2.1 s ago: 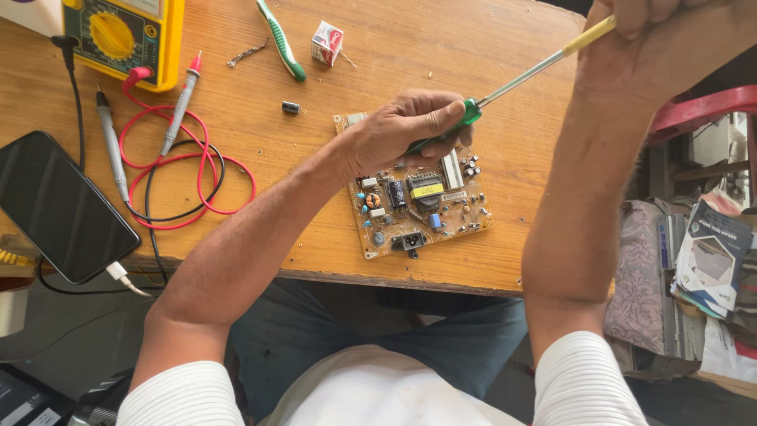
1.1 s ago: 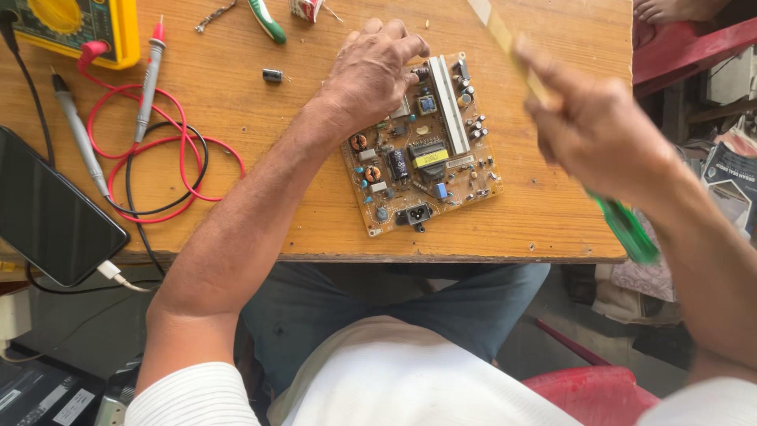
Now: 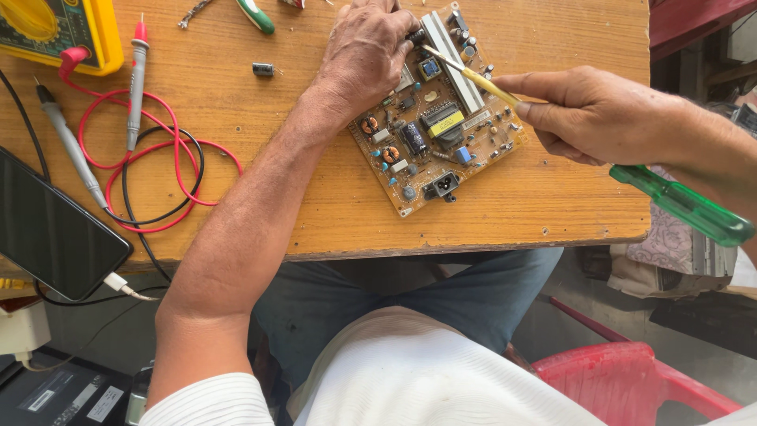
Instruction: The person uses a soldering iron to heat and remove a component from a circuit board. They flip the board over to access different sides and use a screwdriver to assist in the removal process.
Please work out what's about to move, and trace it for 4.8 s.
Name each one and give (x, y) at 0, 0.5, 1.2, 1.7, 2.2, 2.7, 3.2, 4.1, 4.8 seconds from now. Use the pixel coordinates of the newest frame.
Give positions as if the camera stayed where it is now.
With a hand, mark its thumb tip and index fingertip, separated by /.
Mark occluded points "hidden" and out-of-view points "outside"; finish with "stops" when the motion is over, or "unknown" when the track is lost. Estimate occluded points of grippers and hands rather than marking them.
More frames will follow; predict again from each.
green-handled screwdriver with yellow sleeve: (544, 121) (529, 137) (519, 148) (513, 144) (529, 142) (553, 53) (545, 40) (511, 13) (511, 13)
circuit board: (435, 111) (435, 112) (439, 114) (440, 113) (443, 112) (448, 110) (448, 110) (494, 79) (420, 72)
left hand: (413, 43)/(415, 29) (415, 46)/(414, 39) (415, 45)/(415, 37) (410, 47)/(411, 39) (421, 47)/(419, 35) (426, 38)/(421, 29) (423, 23)/(422, 23) outside (397, 32)/(408, 27)
right hand: (519, 113)/(489, 82) (502, 125)/(485, 94) (500, 143)/(483, 99) (500, 140)/(483, 94) (515, 141)/(503, 94) (543, 35)/(549, 9) (523, 25)/(543, 15) (569, 28)/outside (494, 24)/(495, 6)

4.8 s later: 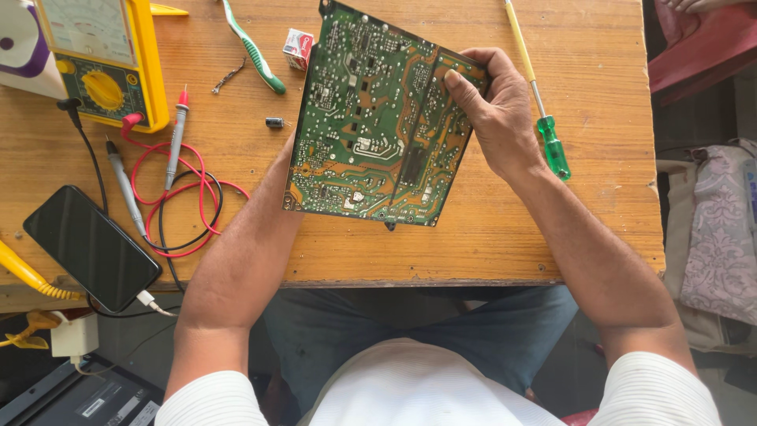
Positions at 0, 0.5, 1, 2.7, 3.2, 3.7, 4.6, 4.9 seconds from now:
circuit board: (381, 121) (421, 109) (341, 114) (346, 109) (352, 112) (348, 119) (344, 115) (345, 113)
yellow soldering iron: (5, 254) (5, 254) (5, 254) outside (483, 91) (455, 120) (449, 120) (452, 114)
left hand: (371, 86)/(383, 81) (406, 42)/(421, 33) (244, 151)/(270, 111) (257, 61)/(254, 10) (304, 35)/(333, 37) (298, 56)/(327, 61) (292, 57)/(327, 62) (291, 54)/(327, 58)
right hand: (450, 77)/(455, 61) (469, 59)/(487, 34) (140, 189)/(94, 190) outside (487, 133)/(481, 101) (487, 121)/(460, 108) (474, 117)/(449, 109) (475, 110)/(449, 103)

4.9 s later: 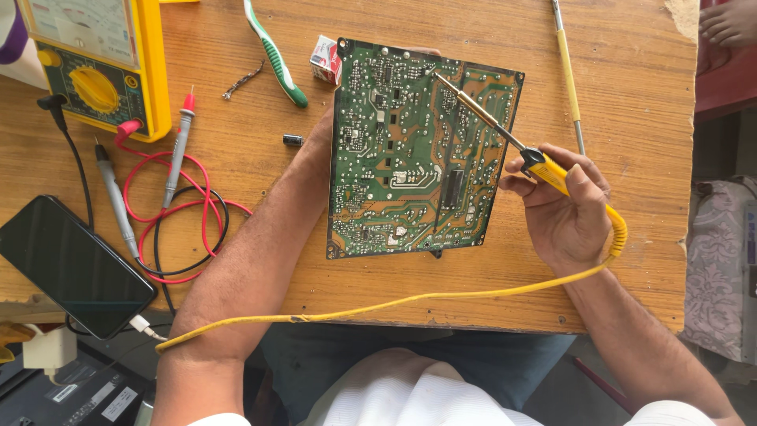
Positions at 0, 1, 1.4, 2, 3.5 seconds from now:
circuit board: (421, 149) (409, 120) (408, 122) (408, 123) (416, 134)
yellow soldering iron: (539, 164) (518, 115) (513, 116) (511, 125) (519, 128)
left hand: (373, 78)/(407, 82) (361, 51)/(394, 50) (350, 47)/(396, 49) (362, 54)/(397, 50) (364, 55)/(398, 32)
right hand: (578, 171)/(545, 156) (546, 122)/(519, 107) (542, 124)/(518, 107) (536, 134)/(512, 115) (550, 131)/(518, 115)

